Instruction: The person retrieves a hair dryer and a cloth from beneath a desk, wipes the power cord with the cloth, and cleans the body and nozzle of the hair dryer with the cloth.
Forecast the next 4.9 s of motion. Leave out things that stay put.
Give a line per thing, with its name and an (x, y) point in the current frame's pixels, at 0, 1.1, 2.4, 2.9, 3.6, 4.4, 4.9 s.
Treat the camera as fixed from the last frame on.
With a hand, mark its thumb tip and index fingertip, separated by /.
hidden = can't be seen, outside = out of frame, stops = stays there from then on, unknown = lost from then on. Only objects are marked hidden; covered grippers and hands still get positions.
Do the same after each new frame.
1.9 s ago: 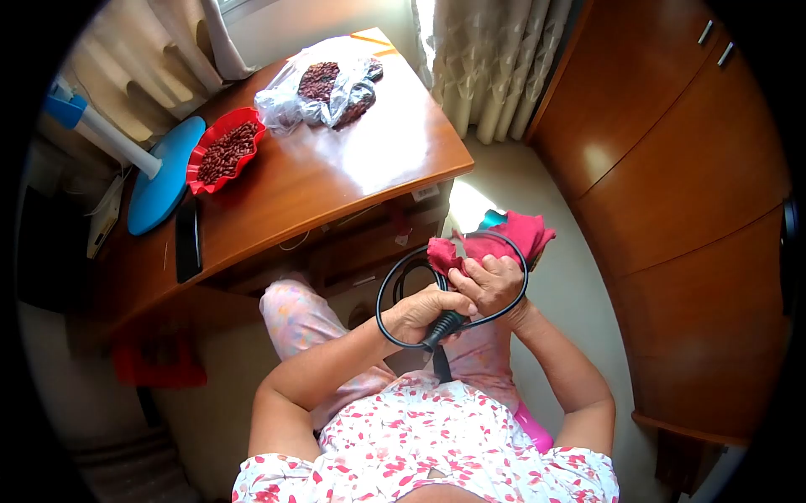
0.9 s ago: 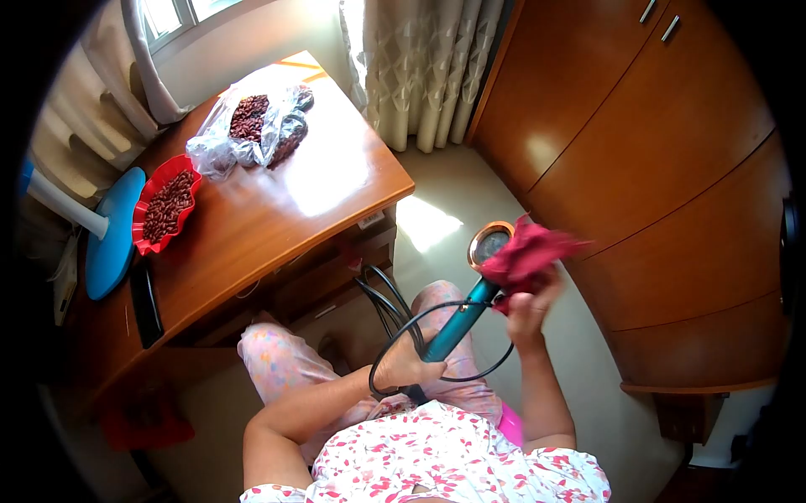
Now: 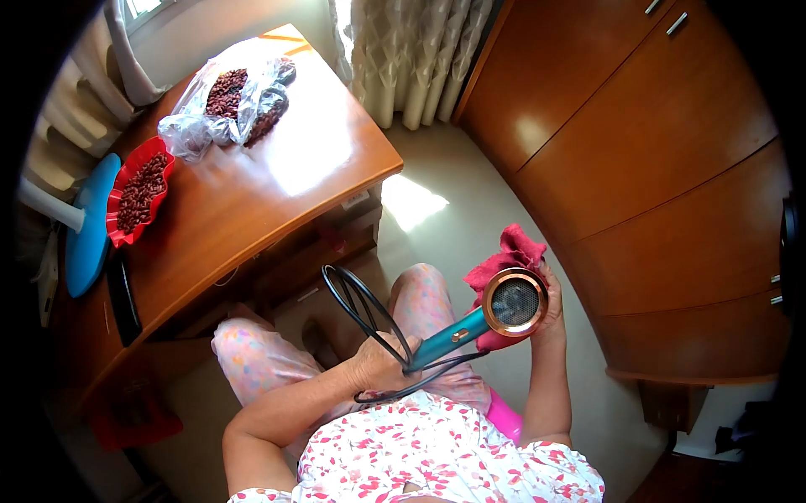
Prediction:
teal hair dryer with black cord: (486, 317) (436, 299) (439, 300) (437, 289) (425, 285) stops
red cloth: (508, 260) (434, 236) (460, 237) (525, 251) (444, 252) (498, 278) (458, 245)
left hand: (416, 368)/(409, 352) (430, 352)/(424, 337) (431, 347)/(425, 336) (428, 343)/(420, 338) (424, 334)/(417, 329) stops
right hand: (541, 257)/(517, 251) (464, 222)/(434, 231) (479, 242)/(458, 251) (564, 257)/(551, 233) (462, 278)/(454, 260) (526, 267)/(519, 268) (469, 275)/(466, 253)

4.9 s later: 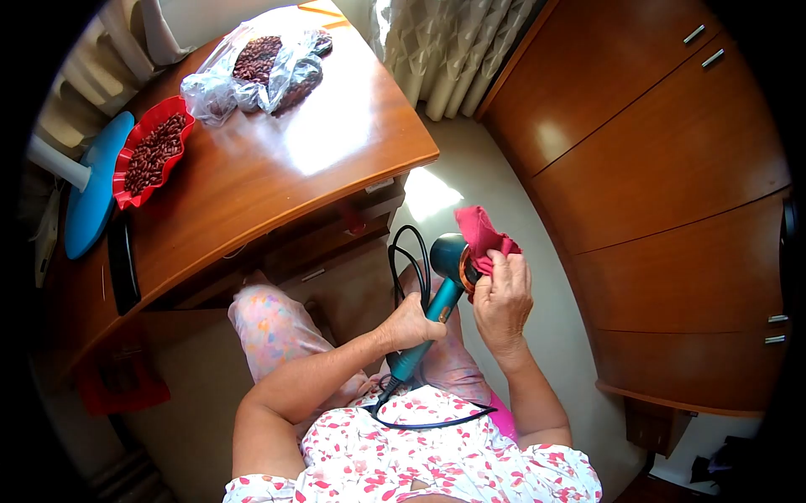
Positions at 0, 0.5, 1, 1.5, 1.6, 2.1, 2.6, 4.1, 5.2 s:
red cloth: (485, 243) (471, 267) (519, 285) (465, 260) (465, 266) (517, 285) (526, 281) (527, 274) (476, 278)
right hand: (493, 275)/(492, 252) (486, 282)/(481, 279) (551, 277)/(546, 261) (485, 283)/(475, 261) (488, 284)/(476, 268) (536, 276)/(533, 280) (561, 265)/(554, 253) (560, 257)/(560, 240) (476, 275)/(475, 259)

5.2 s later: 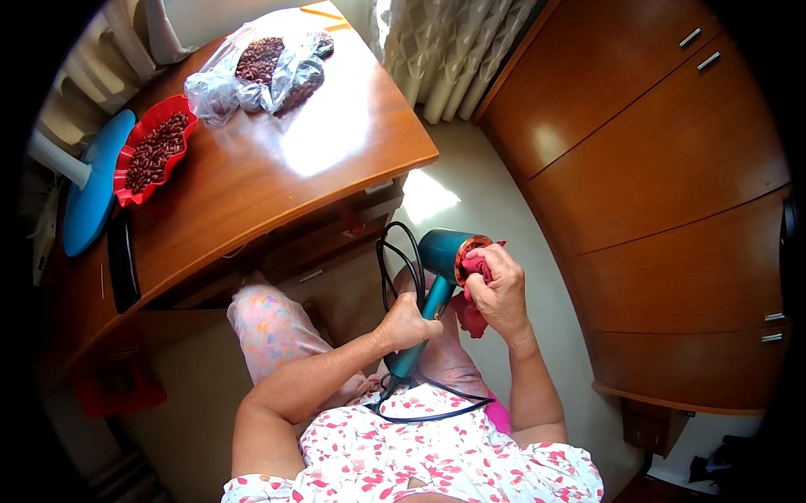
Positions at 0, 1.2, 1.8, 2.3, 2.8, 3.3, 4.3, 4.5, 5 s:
red cloth: (475, 277) (483, 265) (471, 263) (510, 279) (475, 272) (487, 272) (483, 265) (480, 278) (491, 280)
right hand: (474, 274)/(473, 258) (484, 282)/(482, 278) (474, 277)/(471, 261) (519, 272)/(512, 259) (484, 279)/(479, 270) (502, 270)/(496, 249) (490, 276)/(486, 257) (487, 283)/(483, 266) (508, 272)/(500, 255)

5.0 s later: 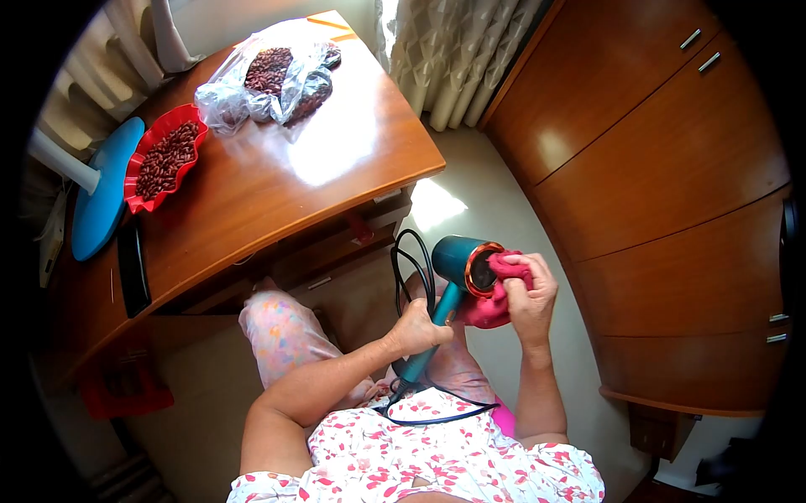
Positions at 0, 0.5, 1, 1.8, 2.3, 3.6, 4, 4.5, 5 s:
red cloth: (497, 287) (489, 290) (487, 267) (505, 287) (489, 288) (511, 306) (493, 268) (483, 313) (485, 279)
right hand: (514, 279)/(506, 263) (501, 289)/(495, 288) (492, 276)/(487, 256) (524, 279)/(512, 263) (503, 287)/(490, 272) (528, 288)/(516, 276) (502, 275)/(495, 256) (492, 293)/(485, 288) (495, 261)/(493, 252)

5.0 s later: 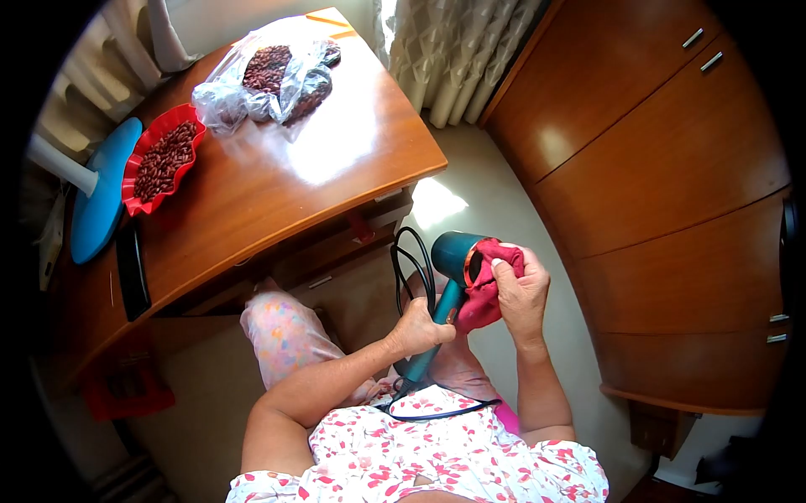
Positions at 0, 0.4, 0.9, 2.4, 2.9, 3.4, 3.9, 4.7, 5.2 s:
red cloth: (487, 279) (475, 299) (533, 298) (501, 268) (493, 273) (494, 265) (506, 257) (497, 256) (493, 256)
right hand: (498, 262)/(496, 252) (484, 279)/(477, 273) (559, 271)/(557, 257) (498, 282)/(503, 264) (485, 284)/(495, 271) (482, 275)/(501, 249) (504, 256)/(509, 253) (496, 257)/(502, 253) (474, 273)/(488, 260)

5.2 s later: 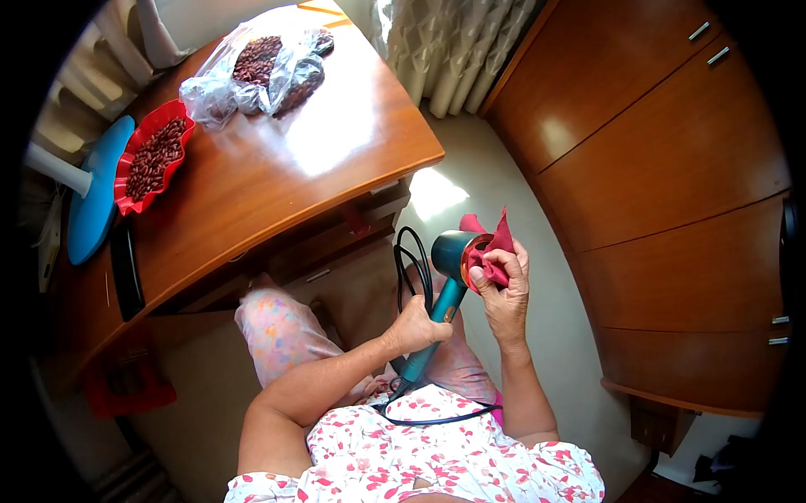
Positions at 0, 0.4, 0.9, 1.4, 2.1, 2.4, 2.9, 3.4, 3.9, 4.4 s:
right hand: (472, 269)/(487, 255) (481, 267)/(490, 253) (491, 254)/(496, 247) (474, 263)/(483, 251) (472, 255)/(483, 252) (487, 253)/(496, 253) (481, 255)/(488, 251) (469, 259)/(481, 252) (474, 259)/(484, 253) (482, 258)/(490, 251)

